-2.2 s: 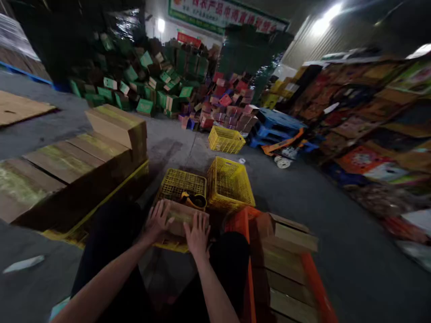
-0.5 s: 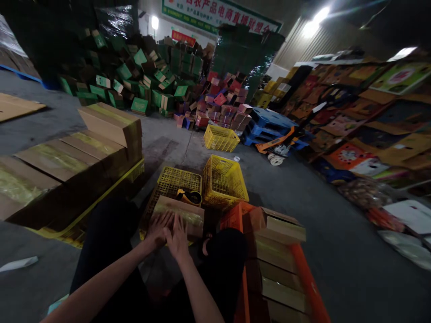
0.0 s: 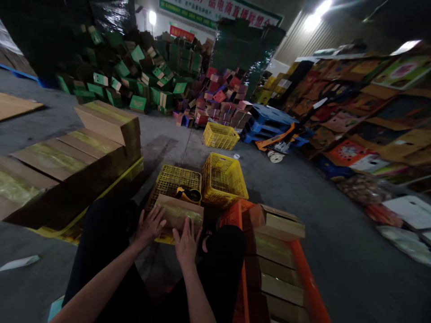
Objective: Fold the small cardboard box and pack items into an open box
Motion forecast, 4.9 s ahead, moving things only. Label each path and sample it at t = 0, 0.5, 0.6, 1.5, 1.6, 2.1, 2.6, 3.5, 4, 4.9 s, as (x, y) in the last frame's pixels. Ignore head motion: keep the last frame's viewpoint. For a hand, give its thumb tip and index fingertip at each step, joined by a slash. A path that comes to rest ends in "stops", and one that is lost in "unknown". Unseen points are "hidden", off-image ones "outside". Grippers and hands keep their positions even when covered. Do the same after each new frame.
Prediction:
left hand: (163, 221)/(165, 209) (165, 220)/(163, 207) (170, 224)/(171, 212) (170, 219)/(174, 207) (168, 219)/(173, 207) (167, 213)/(166, 201) (173, 229)/(180, 217) (172, 229)/(177, 220) (167, 212)/(166, 201) (167, 218)/(168, 207)
right hand: (175, 230)/(188, 217) (183, 229)/(197, 220) (175, 228)/(186, 217) (164, 219)/(172, 207) (163, 217)/(170, 205) (194, 218)/(202, 210) (167, 228)/(174, 212) (162, 219)/(169, 208) (193, 217)/(201, 210) (189, 226)/(199, 218)

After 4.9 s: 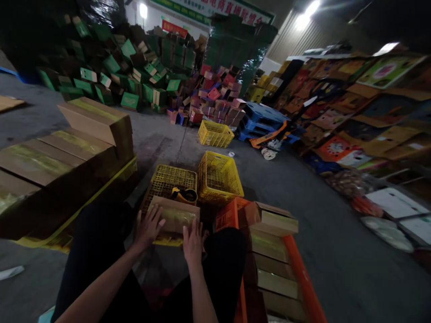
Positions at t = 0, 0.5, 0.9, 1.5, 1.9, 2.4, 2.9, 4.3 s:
left hand: (163, 220)/(163, 208) (164, 232)/(168, 219) (157, 220)/(157, 210) (168, 221)/(174, 211) (162, 214)/(162, 202) (169, 228)/(171, 217) (166, 228)/(170, 220) (158, 220)/(160, 208)
right hand: (185, 227)/(195, 218) (160, 232)/(168, 217) (184, 230)/(193, 221) (168, 218)/(175, 206) (190, 218)/(198, 209) (168, 217)/(175, 206) (156, 213)/(162, 203) (177, 229)/(188, 218)

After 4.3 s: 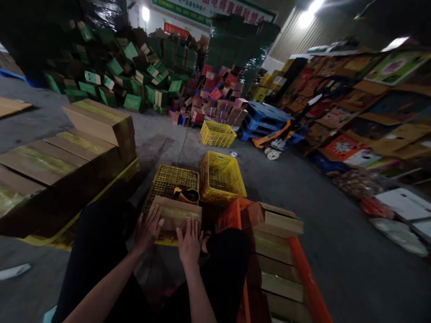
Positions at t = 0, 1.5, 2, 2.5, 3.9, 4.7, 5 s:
left hand: (160, 220)/(162, 207) (159, 213)/(156, 201) (165, 221)/(164, 208) (162, 221)/(164, 209) (170, 226)/(174, 215) (163, 213)/(162, 203) (161, 211)/(158, 200)
right hand: (179, 228)/(190, 218) (200, 217)/(203, 212) (187, 224)/(195, 216) (185, 227)/(195, 218) (168, 226)/(174, 213) (196, 216)/(201, 212) (198, 218)/(201, 214)

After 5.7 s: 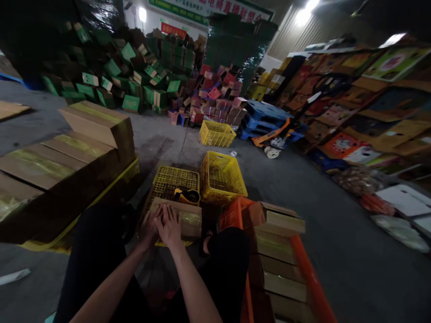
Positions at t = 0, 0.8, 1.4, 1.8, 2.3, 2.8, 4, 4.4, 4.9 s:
small taped brown cardboard box: (175, 221) (176, 221) (176, 220) (175, 220) (163, 211) (183, 218) (183, 221) (185, 216) (186, 211)
left hand: (162, 221)/(167, 209) (161, 218)/(158, 206) (159, 223)/(159, 211) (155, 217)/(149, 209) (177, 222)/(175, 202) (204, 236)/(201, 213) (176, 229)/(182, 216) (169, 232)/(176, 214) (168, 228)/(176, 215)
right hand: (157, 220)/(165, 205) (185, 222)/(197, 213) (182, 229)/(192, 218) (195, 225)/(201, 220) unknown

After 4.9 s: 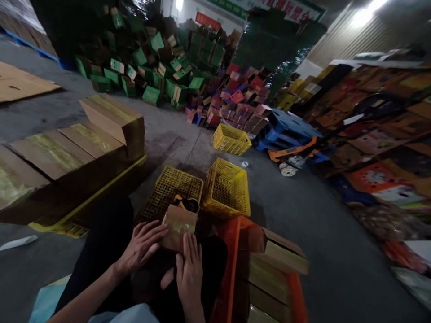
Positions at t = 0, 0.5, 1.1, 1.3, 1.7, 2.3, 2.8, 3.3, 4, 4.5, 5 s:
left hand: (157, 243)/(168, 232) (172, 234)/(181, 220) (173, 231)/(180, 217) (172, 230)/(180, 218) (171, 232)/(177, 217) (172, 229)/(171, 210) (171, 231)/(174, 213) (172, 232)/(175, 214) (167, 239)/(171, 219) (169, 241)/(171, 219) (170, 242)/(171, 219)
right hand: (179, 255)/(185, 236) (168, 231)/(179, 216) (177, 231)/(185, 216) (180, 231)/(187, 216) (187, 231)/(188, 217) (196, 233)/(197, 220) (194, 233)/(200, 221) (189, 230)/(196, 218) (180, 240)/(191, 224) (178, 247)/(180, 233) (178, 238)/(187, 221)

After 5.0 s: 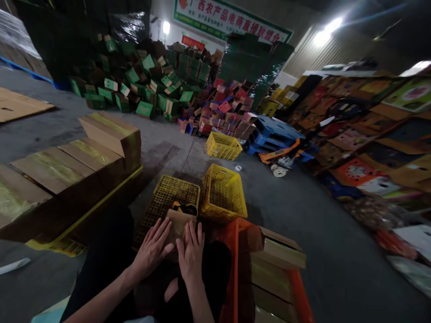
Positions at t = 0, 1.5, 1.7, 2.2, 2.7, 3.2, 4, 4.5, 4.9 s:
left hand: (171, 244)/(170, 222) (172, 252)/(180, 232) (174, 249)/(182, 232) (186, 256)/(190, 234) (188, 250)/(192, 233) (188, 255)/(192, 233) (192, 262)/(193, 231) (192, 268)/(192, 232) (191, 267)/(193, 231)
right hand: (178, 239)/(186, 222) (177, 259)/(182, 239) (187, 252)/(186, 239) (191, 230)/(198, 216) (192, 221)/(192, 215) (197, 220)/(192, 216) (194, 234)/(194, 225) (194, 243)/(192, 233) unknown

